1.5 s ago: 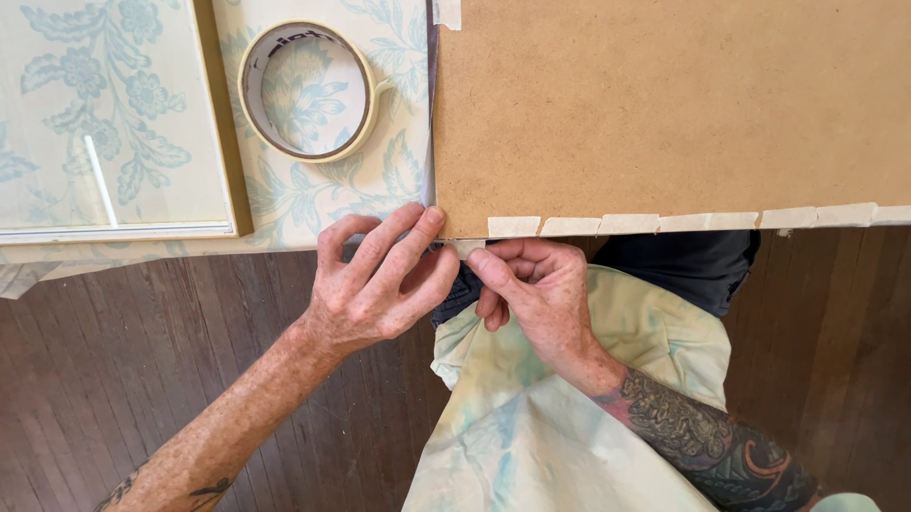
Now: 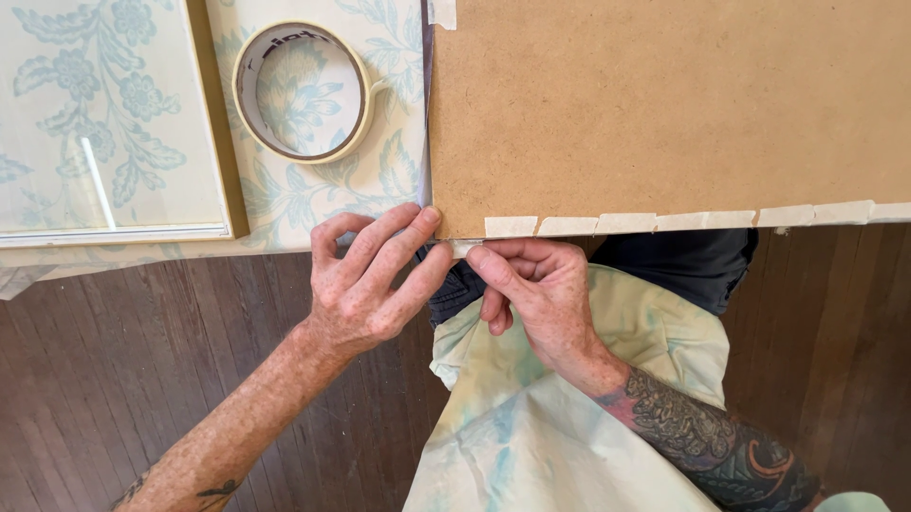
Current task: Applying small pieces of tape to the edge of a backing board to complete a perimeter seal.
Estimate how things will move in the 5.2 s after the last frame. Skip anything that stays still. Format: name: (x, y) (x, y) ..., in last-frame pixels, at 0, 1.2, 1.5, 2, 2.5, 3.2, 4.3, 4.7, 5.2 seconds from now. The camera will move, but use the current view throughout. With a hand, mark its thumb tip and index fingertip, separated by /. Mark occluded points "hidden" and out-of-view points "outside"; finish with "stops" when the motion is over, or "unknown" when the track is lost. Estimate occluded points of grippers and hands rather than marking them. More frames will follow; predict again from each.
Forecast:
small piece of masking tape: (464, 247) (462, 248) (466, 244) (463, 245) (460, 237) (461, 237) (441, 248) (461, 250) (454, 240)
left hand: (437, 255)/(449, 250) (447, 245)/(441, 247) (450, 238)/(444, 239) (450, 239)/(438, 235) (445, 238)/(440, 231) (446, 221)/(439, 224) (423, 242)/(437, 212) (431, 223)/(432, 242) (444, 221)/(428, 240)
right hand: (479, 257)/(469, 251) (479, 257)/(472, 245) (485, 258)/(473, 245) (463, 239)/(473, 222) (470, 224)/(471, 209) (470, 229)/(470, 198) (457, 237)/(449, 208) (457, 243)/(471, 235) (463, 247)/(482, 234)

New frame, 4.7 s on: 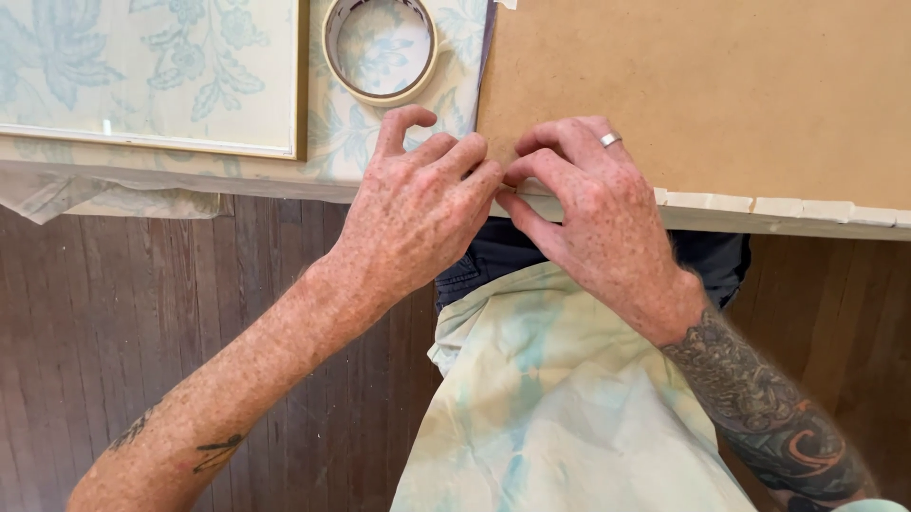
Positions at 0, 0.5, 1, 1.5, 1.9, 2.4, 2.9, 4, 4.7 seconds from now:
small piece of masking tape: (505, 186) (496, 184) hidden hidden hidden (477, 190) (485, 187) (527, 191) (527, 191)
left hand: (477, 168)/(476, 183) (485, 174)/(467, 191) (480, 167)/(461, 193) (461, 164)/(464, 184) (474, 174)/(470, 173) (464, 182)/(462, 164) (468, 193)/(448, 158) (645, 257)/(672, 209) (714, 325)/(704, 282)
right hand: (499, 185)/(514, 177) (503, 192)/(520, 184) (496, 191)/(521, 180) (495, 189)/(518, 191) (507, 195)/(519, 189) (501, 194)/(520, 162) (524, 191)/(514, 151) (809, 304)/(833, 288) outside

